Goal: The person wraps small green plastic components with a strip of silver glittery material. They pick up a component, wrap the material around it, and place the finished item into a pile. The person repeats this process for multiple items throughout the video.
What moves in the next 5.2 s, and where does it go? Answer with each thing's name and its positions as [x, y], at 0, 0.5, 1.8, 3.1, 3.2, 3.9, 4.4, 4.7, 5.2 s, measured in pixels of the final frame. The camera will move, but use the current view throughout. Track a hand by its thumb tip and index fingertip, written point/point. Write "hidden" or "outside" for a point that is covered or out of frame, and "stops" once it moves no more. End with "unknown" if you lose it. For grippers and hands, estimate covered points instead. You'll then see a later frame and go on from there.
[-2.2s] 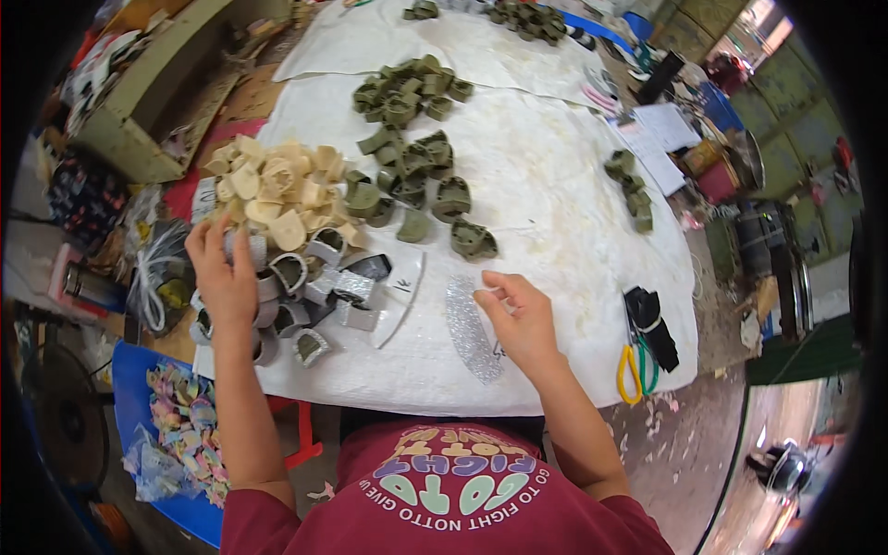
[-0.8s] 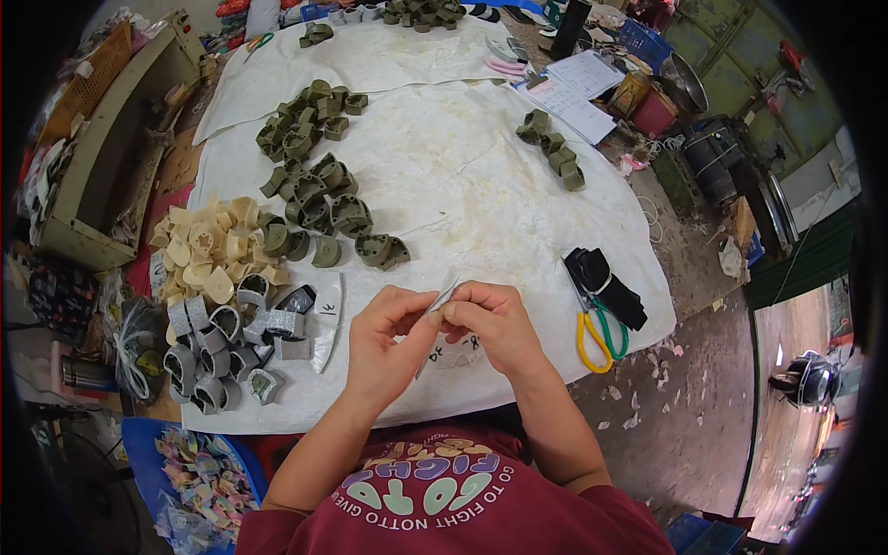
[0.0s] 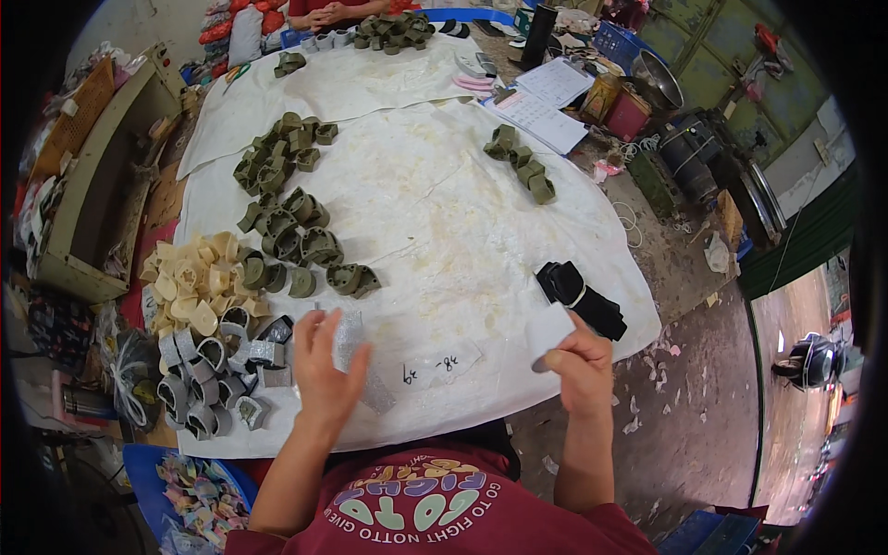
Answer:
silver glitter strip: [549, 336] [547, 296] [464, 330] [514, 317] [525, 321] [462, 334] [422, 327] [419, 342] [371, 349]
green plastic heel piece: hidden hidden [450, 295] [343, 263] stops
green plastic heel piece: hidden hidden hidden [451, 269] [451, 269] [451, 303] [361, 314] [358, 322] [360, 326]
left hand: [362, 345]/[347, 318] [503, 286]/[511, 275] [460, 316]/[460, 274] [346, 282]/[342, 251] [348, 279]/[344, 246] [435, 279]/[441, 271] [347, 333]/[344, 288] [331, 321]/[335, 284] [314, 315]/[341, 285]
right hand: [537, 360]/[535, 353] [551, 300]/[548, 286] [482, 335]/[484, 328] [523, 318]/[526, 314] [531, 320]/[534, 315] [472, 339]/[482, 329] [434, 331]/[423, 315] [429, 330]/[423, 315] [389, 344]/[374, 283]

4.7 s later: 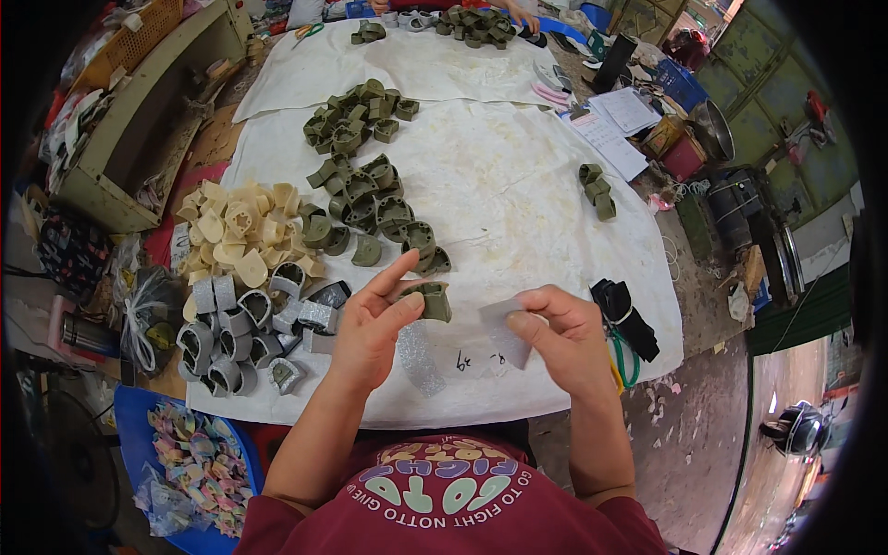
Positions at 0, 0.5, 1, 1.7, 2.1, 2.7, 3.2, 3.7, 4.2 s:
silver glitter strip: [505, 330] [462, 330] [464, 332] [469, 331] [475, 299] [545, 302] [531, 309] [527, 310] [518, 335]
green plastic heel piece: [429, 301] [436, 306] [441, 308] [440, 313] [434, 306] [490, 346] [480, 337] [476, 320] [485, 351]
left hand: [414, 295]/[416, 259] [408, 286]/[427, 262] [405, 290]/[430, 260] [455, 340]/[436, 257] [458, 324]/[393, 233] [503, 372]/[473, 274] [492, 376]/[479, 310] [490, 351]/[475, 313] [488, 379]/[492, 319]
right hand: [514, 321]/[509, 306] [477, 328]/[474, 266] [480, 328]/[479, 263] [482, 328]/[479, 268] [490, 347]/[497, 307] [523, 322]/[512, 309] [522, 314]/[513, 292] [505, 323]/[515, 298] [515, 336]/[508, 316]

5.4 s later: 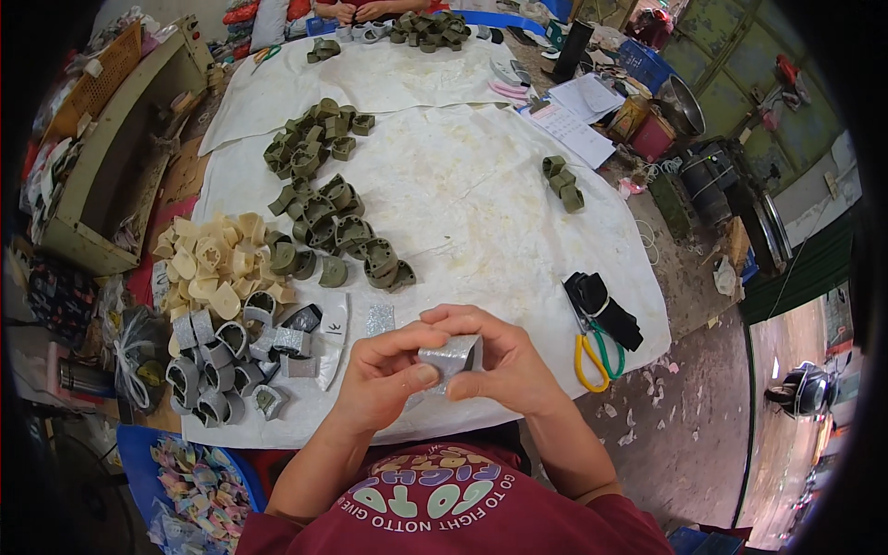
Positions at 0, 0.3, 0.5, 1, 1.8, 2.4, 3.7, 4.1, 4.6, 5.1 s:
silver glitter strip: [450, 361] [442, 370] [448, 369] [447, 336] [437, 344] [434, 344] [440, 363] [426, 323] [437, 327] [444, 361]
green plastic heel piece: [450, 361] [448, 369] [453, 369] [446, 323] [436, 343] [435, 344] [442, 363] [423, 327] [432, 323] [438, 357]
left hand: [431, 377]/[440, 338] [424, 379]/[436, 340] [431, 368]/[443, 332] [451, 341]/[434, 289] [460, 380]/[427, 292] [457, 383]/[417, 291] [419, 390]/[399, 281] [440, 342]/[421, 297] [415, 347]/[417, 277] [419, 357]/[418, 289]
right hand: [443, 390]/[438, 326] [450, 386]/[443, 334] [455, 366]/[447, 331] [465, 328]/[450, 294] [453, 319]/[423, 310] [455, 314]/[424, 305] [460, 351]/[420, 332] [433, 342]/[428, 299] [445, 339]/[436, 293] [423, 394]/[407, 332]

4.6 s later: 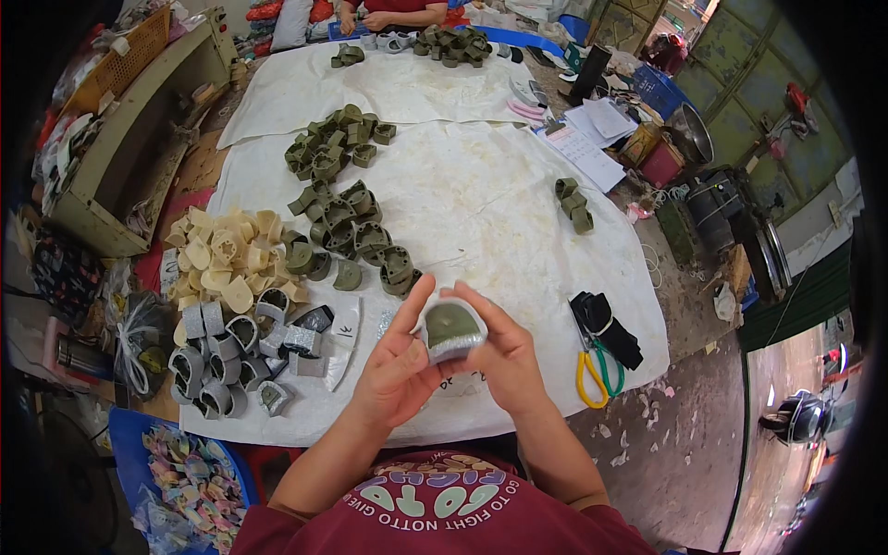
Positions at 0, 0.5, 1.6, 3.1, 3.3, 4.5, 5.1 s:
silver glitter strip: [452, 334] [457, 368] [424, 338] hidden hidden hidden hidden
stack of silver glitter strips: [387, 325] [387, 325] hidden [393, 352] [395, 341] [496, 348] [447, 356]
green plastic heel piece: [451, 329] [453, 362] [415, 336] [180, 332] stops
silver glitter strip: hidden hidden hidden [395, 352] [396, 338] [499, 343] [498, 365]
left hand: [432, 351]/[435, 285] [434, 362]/[434, 297] [411, 351]/[392, 281] [355, 371]/[368, 371] [393, 351]/[401, 345] [485, 365]/[495, 335] [429, 329]/[435, 334]
right hand: [459, 346]/[453, 302] [434, 398]/[424, 337] [447, 330]/[424, 306] [402, 378]/[400, 363] [417, 378]/[423, 367] [503, 350]/[497, 357] [520, 356]/[516, 361]

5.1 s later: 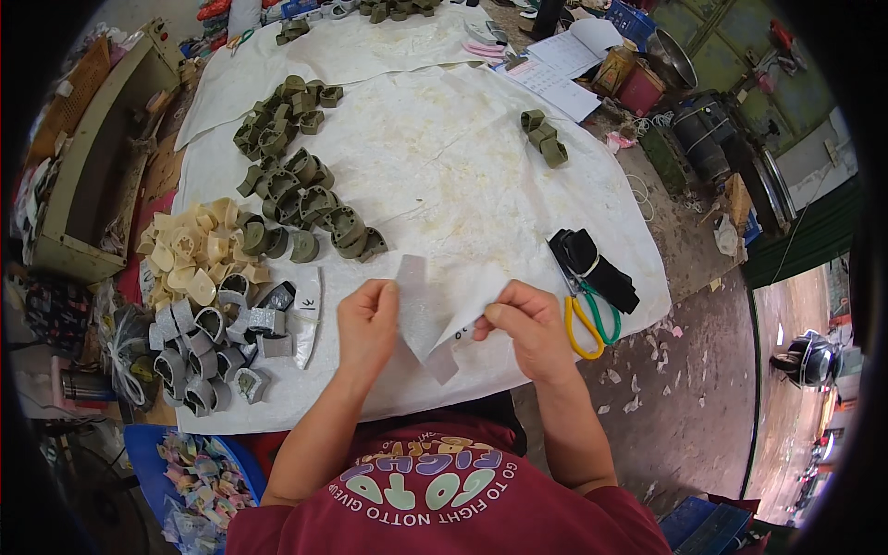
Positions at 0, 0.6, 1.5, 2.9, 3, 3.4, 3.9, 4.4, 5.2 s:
stack of silver glitter strips: [416, 316] [396, 328] stops
silver glitter strip: [468, 321] [506, 296] [578, 304] [581, 309] [580, 310] [591, 317] [538, 333] [384, 381] [413, 340]
green plastic heel piece: hidden [557, 121] [528, 109] [407, 253] stops
green plastic heel piece: hidden [556, 154] [556, 154] [550, 142] [543, 124] [502, 132] [466, 236] [455, 238] [455, 238]
green plastic heel piece: hidden [546, 137] [546, 137] [548, 134] [539, 115] [508, 108] [459, 244] [355, 336] [340, 333]
left hand: [393, 289]/[402, 294] [485, 315]/[497, 294] [521, 104]/[525, 93] [544, 153]/[562, 129] [547, 137]/[554, 110] [518, 131]/[515, 92] [471, 278]/[462, 208] [358, 364]/[356, 310] [333, 341]/[340, 299]
right hand: [492, 308]/[488, 315] [510, 314]/[515, 296] [588, 292]/[581, 294] [583, 306]/[580, 302] [583, 307]/[580, 303] [596, 311]/[590, 308] [535, 327]/[532, 308] [387, 386]/[384, 378] [417, 344]/[398, 323]

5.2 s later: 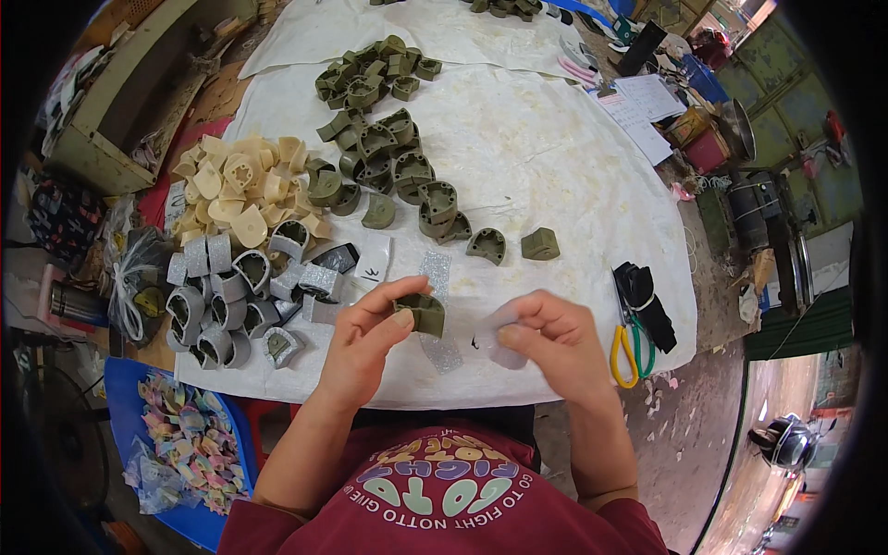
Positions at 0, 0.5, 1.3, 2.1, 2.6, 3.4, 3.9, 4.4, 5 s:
silver glitter strip: [501, 337] [455, 344] [472, 319] [534, 309] [522, 329] [510, 343] [476, 342] [472, 335] [464, 354]
green plastic heel piece: [420, 314] [432, 316] [428, 320] [485, 349] [479, 363] [475, 359] [465, 343] [463, 338] [464, 355]
left hand: [410, 320]/[420, 277] [392, 299]/[430, 270] [446, 336]/[413, 262] [492, 375]/[465, 285] [486, 396]/[481, 327] [488, 391]/[488, 340] [463, 372]/[475, 313] [459, 368]/[479, 312] [445, 359]/[459, 323]
right hand: [502, 342]/[490, 316] [468, 340]/[463, 285] [486, 335]/[499, 283] [522, 338]/[509, 318] [517, 337]/[504, 312] [511, 341]/[501, 322] [475, 365]/[485, 348] [473, 360]/[485, 329] [475, 360]/[465, 321]

